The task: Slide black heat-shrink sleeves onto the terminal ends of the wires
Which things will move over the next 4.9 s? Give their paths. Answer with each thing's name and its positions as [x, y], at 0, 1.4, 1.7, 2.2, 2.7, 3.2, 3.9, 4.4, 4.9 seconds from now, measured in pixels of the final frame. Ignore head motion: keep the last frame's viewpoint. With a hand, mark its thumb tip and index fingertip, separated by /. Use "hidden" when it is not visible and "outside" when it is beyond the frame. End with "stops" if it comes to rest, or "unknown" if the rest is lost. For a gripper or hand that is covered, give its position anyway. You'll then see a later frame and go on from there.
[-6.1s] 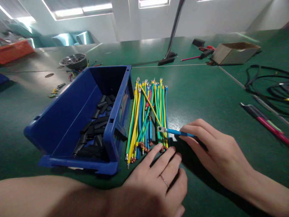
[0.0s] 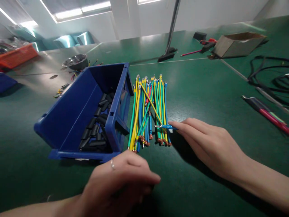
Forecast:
blue wire with ring terminal: [171, 127] [184, 119] [187, 133] [186, 139] [190, 135] stops
black heat-shrink sleeve: hidden [163, 145] [157, 137] [157, 139] [161, 136] [158, 135] [158, 136] [158, 135] [160, 133]
left hand: [150, 184]/[165, 181] [163, 150]/[170, 145] [160, 141]/[163, 135] [160, 138]/[165, 137] [161, 135]/[167, 134] [159, 136]/[164, 134] [160, 137]/[165, 135] [160, 138]/[164, 134] [161, 136]/[164, 132]
right hand: [184, 133]/[171, 125] [190, 128]/[179, 119] [193, 141]/[184, 135] [191, 146]/[184, 140] [193, 141]/[186, 135] [192, 143]/[187, 137] [191, 142]/[185, 137] stops

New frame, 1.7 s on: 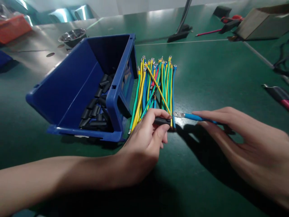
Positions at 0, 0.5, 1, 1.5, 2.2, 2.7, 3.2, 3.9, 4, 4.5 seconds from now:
blue wire with ring terminal: [197, 118] [194, 124] [199, 121] [197, 121] [196, 121] [197, 122] [197, 120] [197, 121] [197, 121] [194, 123]
black heat-shrink sleeve: [162, 121] [162, 123] [167, 119] [164, 119] [164, 120] [164, 119] [166, 117] [165, 130] [163, 126] [161, 121]
left hand: [164, 125]/[168, 120] [165, 122]/[171, 121] [167, 118]/[174, 118] [164, 120]/[171, 117] [166, 121]/[172, 119] [166, 121]/[170, 118] [167, 120]/[171, 116] [165, 129]/[172, 127] [163, 128]/[169, 125] [162, 126]/[167, 120]

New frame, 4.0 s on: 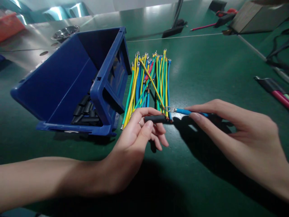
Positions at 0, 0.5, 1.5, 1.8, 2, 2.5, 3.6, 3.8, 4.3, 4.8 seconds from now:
blue wire with ring terminal: [188, 113] [185, 115] [184, 119] [184, 120] [183, 120] [183, 124] [186, 118] [187, 117] [188, 116] [190, 117]
black heat-shrink sleeve: [154, 119] [152, 115] [155, 117] [157, 119] [157, 119] [159, 123] [166, 115] [166, 114] stops
left hand: [154, 121]/[160, 118] [154, 119]/[158, 113] [155, 119]/[162, 114] [158, 121]/[164, 115] [158, 121]/[165, 116] [165, 126]/[169, 121] [163, 132]/[157, 105] [162, 132]/[157, 106] [162, 133]/[159, 106] [162, 134]/[160, 107]
right hand: [193, 119]/[188, 116] [190, 120]/[185, 118] [188, 124]/[180, 120] [190, 125]/[181, 121] [188, 125]/[180, 121] [188, 130]/[181, 124] [192, 124]/[185, 119] [192, 122]/[186, 119] [193, 121]/[186, 118] [196, 122]/[188, 118]

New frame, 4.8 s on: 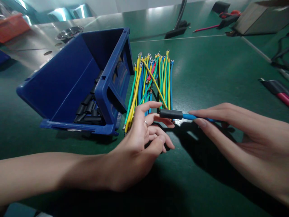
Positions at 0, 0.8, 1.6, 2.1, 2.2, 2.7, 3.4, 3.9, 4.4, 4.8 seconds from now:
black heat-shrink sleeve: [171, 114] [173, 112] [177, 113] [177, 112] [177, 112] [179, 112] [181, 114] [181, 116] [182, 116] [183, 118]
left hand: [165, 134]/[163, 108] [164, 134]/[166, 108] [164, 134]/[171, 109] [164, 132]/[167, 107] [165, 133]/[168, 107] [163, 135]/[171, 108] [161, 137]/[173, 110] [160, 135]/[173, 111] [159, 135]/[174, 111] [164, 130]/[167, 107]
right hand: [200, 123]/[192, 119] [199, 122]/[193, 119] [198, 122]/[192, 118] [201, 120]/[191, 116] [201, 120]/[191, 116] [201, 120]/[191, 117] [200, 122]/[190, 120] [199, 122]/[189, 120] [204, 122]/[188, 115] [200, 123]/[184, 116]

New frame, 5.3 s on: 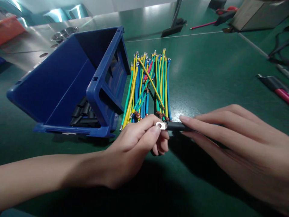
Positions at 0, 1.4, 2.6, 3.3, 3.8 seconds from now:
left hand: [165, 123]/[167, 143] [165, 130]/[162, 154] [165, 123]/[163, 144] stops
right hand: [190, 131]/[179, 121] [189, 135]/[181, 128] [193, 126]/[184, 123] [190, 131]/[182, 124] [188, 131]/[183, 125]

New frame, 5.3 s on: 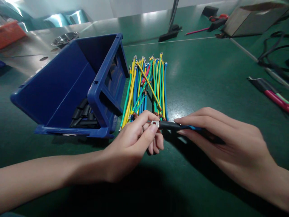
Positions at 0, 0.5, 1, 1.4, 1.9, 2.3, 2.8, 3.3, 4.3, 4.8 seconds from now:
blue wire with ring terminal: [185, 127] [182, 125] [182, 124] [179, 127] [180, 128] [184, 128] [184, 131] [185, 131] [183, 134] [187, 134]
black heat-shrink sleeve: [170, 125] [167, 124] [168, 124] [164, 124] [167, 127] [169, 127] [170, 128] [170, 129] [169, 132] [172, 131]
left hand: [160, 122]/[161, 131] [157, 121]/[156, 130] [156, 121]/[156, 131] [153, 119]/[153, 128] [155, 122]/[154, 133] [157, 123]/[156, 135] [159, 124]/[157, 136] [160, 124]/[158, 137] [162, 128]/[162, 139] [163, 128]/[162, 139]
right hand: [183, 128]/[176, 126] [190, 124]/[173, 123] [192, 127]/[175, 124] [184, 131]/[173, 130] [193, 132]/[176, 127] [184, 131]/[178, 126] [185, 135]/[179, 132] [183, 135]/[178, 130] [183, 138]/[176, 135] [181, 138]/[176, 134]

